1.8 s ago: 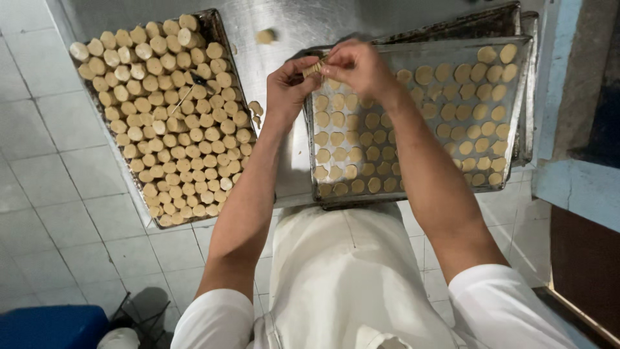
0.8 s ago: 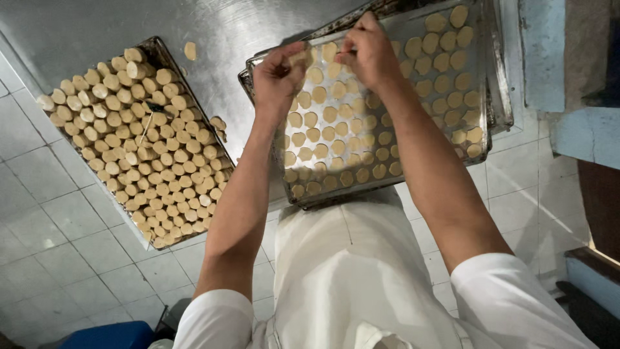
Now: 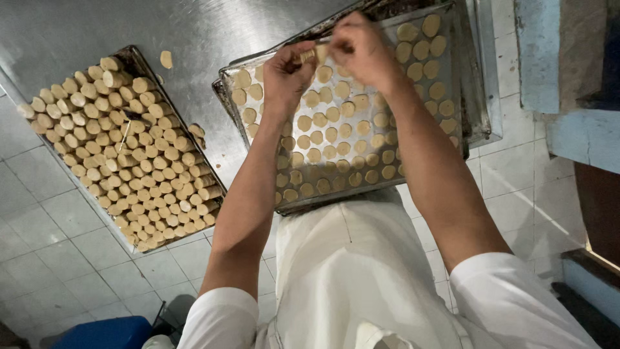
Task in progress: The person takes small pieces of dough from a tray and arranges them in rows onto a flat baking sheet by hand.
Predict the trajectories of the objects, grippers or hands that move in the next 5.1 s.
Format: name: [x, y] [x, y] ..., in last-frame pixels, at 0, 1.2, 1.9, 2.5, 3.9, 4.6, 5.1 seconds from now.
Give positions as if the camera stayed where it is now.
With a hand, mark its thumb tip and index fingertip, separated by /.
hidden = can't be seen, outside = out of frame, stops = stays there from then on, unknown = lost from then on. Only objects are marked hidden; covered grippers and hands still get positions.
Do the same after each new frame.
shiny baking sheet with dough rounds: [347, 109] [347, 109] [329, 113] [333, 89] hidden hidden hidden
small stack of dough slices: [309, 56] [330, 50] [245, 120] hidden [259, 187] [292, 191] [300, 191]
left hand: [314, 63]/[314, 46] [335, 55]/[334, 39] [252, 123]/[243, 106] [204, 110]/[184, 102] [263, 192]/[252, 180] [291, 193]/[286, 194] [302, 197]/[299, 198]
right hand: [328, 50]/[338, 46] [340, 49]/[348, 40] [430, 117]/[435, 110] [468, 135]/[443, 118] [322, 87]/[328, 70] [302, 193]/[305, 190] [309, 192]/[317, 189]

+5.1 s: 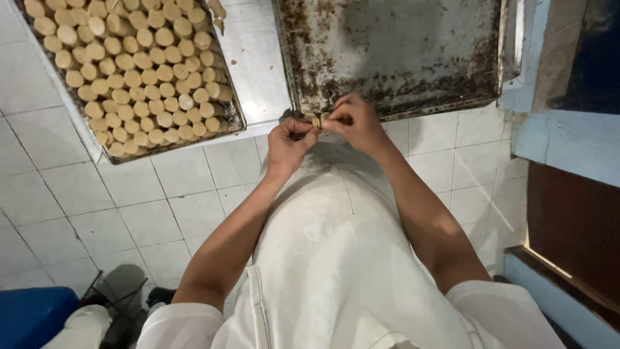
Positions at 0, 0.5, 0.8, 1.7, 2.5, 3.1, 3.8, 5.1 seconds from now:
small stack of dough slices: [216, 125] [216, 125] [216, 125] [214, 111] [375, 101] [413, 93] [440, 84] [470, 74]
round dough slice: hidden [337, 120] [352, 114] [368, 114] hidden hidden hidden hidden
left hand: [316, 129]/[312, 131] [320, 128]/[321, 125] [336, 124]/[337, 117] [227, 136]/[236, 123] [323, 126]/[325, 110] [337, 126]/[340, 107] [345, 117]/[347, 102] [371, 108]/[374, 93]
right hand: [326, 123]/[335, 122] [338, 122]/[346, 120] [352, 111]/[358, 110] [369, 114]/[375, 104] [345, 120]/[353, 118] [345, 123]/[351, 119] [356, 115]/[360, 110] [383, 104]/[389, 101]

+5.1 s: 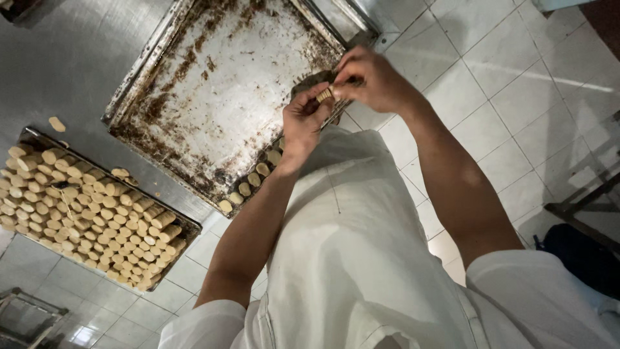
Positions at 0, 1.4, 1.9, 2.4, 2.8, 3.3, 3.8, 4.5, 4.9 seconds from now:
small stack of dough slices: [324, 95] [320, 95] [324, 95] [317, 104] [317, 106] hidden hidden hidden hidden
small stack of dough slices: hidden [188, 232] [188, 232] [188, 232] [188, 232] [189, 215] [189, 202] [252, 172] [261, 170]
left hand: [329, 100]/[326, 83] [327, 101]/[321, 86] [327, 102]/[321, 102] [322, 112]/[321, 112] [319, 113]/[319, 113] [319, 112]/[315, 102] [231, 163]/[228, 149] [314, 116]/[304, 102] [316, 117]/[306, 104]
right hand: [334, 94]/[339, 86] [331, 95]/[337, 81] [330, 102]/[334, 89] [327, 104]/[333, 93] [327, 99]/[336, 86] [325, 78]/[332, 70] [337, 53]/[341, 45] [314, 105]/[323, 101] [315, 109]/[316, 99]

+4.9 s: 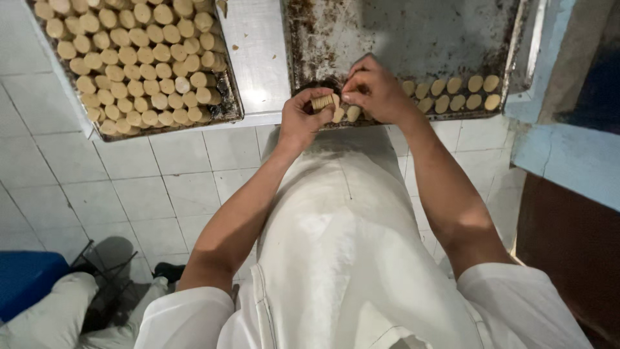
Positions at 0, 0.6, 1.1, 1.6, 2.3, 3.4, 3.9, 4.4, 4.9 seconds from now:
small stack of dough slices: [323, 102] [302, 99] [289, 95] [283, 86] [286, 76] [345, 64] [348, 64] [370, 70] [385, 71]
left hand: [332, 109]/[331, 93] [324, 104]/[318, 85] [315, 100]/[311, 83] [306, 88]/[301, 73] [309, 82]/[304, 65] [321, 90]/[319, 74] [320, 88]/[321, 75] [328, 93]/[331, 78] [332, 92]/[324, 83]
right hand: [339, 102]/[345, 96] [329, 99]/[333, 93] [320, 92]/[324, 88] [315, 85]/[318, 81] [320, 65]/[331, 60] [327, 84]/[333, 82] [331, 81]/[340, 79] [338, 89]/[345, 88] [343, 88]/[351, 85]

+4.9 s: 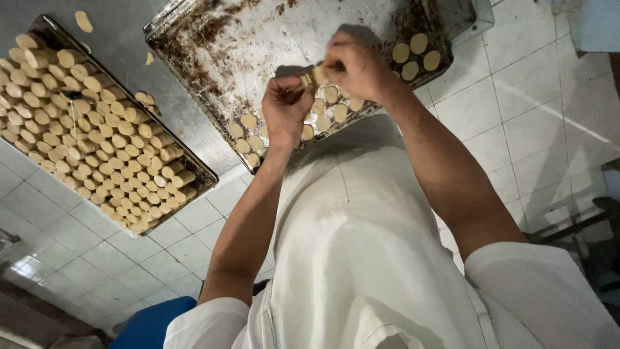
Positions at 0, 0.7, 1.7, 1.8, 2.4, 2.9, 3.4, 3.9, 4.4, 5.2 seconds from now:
small stack of dough slices: [307, 80] [314, 71] [327, 57] [338, 54] hidden hidden hidden hidden hidden hidden
small stack of dough slices: hidden hidden hidden hidden hidden hidden hidden hidden [199, 144] [242, 101]
left hand: [311, 87]/[300, 82] [313, 83]/[313, 83] [326, 64]/[327, 61] [344, 66]/[346, 62] [340, 69]/[341, 57] [339, 84]/[344, 74] [293, 86]/[293, 76] [161, 146]/[146, 139] [222, 154]/[221, 140] [248, 101]/[240, 85]
right hand: [320, 77]/[328, 70] [339, 70]/[347, 65] [347, 59]/[360, 54] [348, 62]/[358, 54] [392, 43]/[403, 36] [411, 35]/[409, 35] [408, 31]/[415, 20] outside [389, 2]/outside [266, 75]/[275, 70]

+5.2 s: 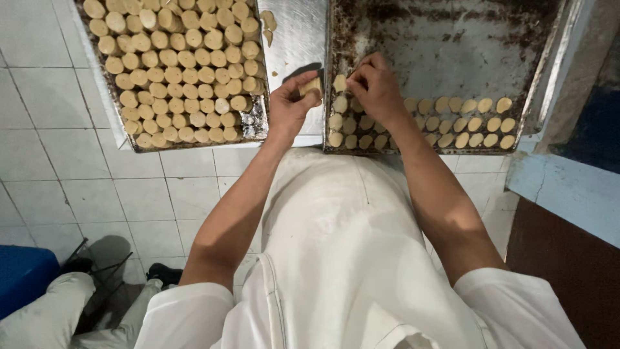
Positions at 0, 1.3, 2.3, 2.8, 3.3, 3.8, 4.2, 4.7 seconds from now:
small stack of dough slices: [310, 88] [334, 98] [336, 96] [343, 99] [345, 108] [347, 95] [359, 91] [366, 93]
left hand: [317, 91]/[316, 75] [341, 104]/[341, 92] [340, 103]/[340, 91] [345, 100]/[347, 90] [343, 100]/[345, 105] [350, 101]/[353, 100] [358, 101]/[361, 87] [364, 101]/[369, 88]
right hand: [344, 81]/[352, 82] [350, 102]/[353, 101] [356, 96]/[365, 97] [352, 101]/[356, 100] [352, 99]/[356, 101] [367, 87]/[376, 92] [369, 97]/[374, 96] [377, 98]/[383, 96]

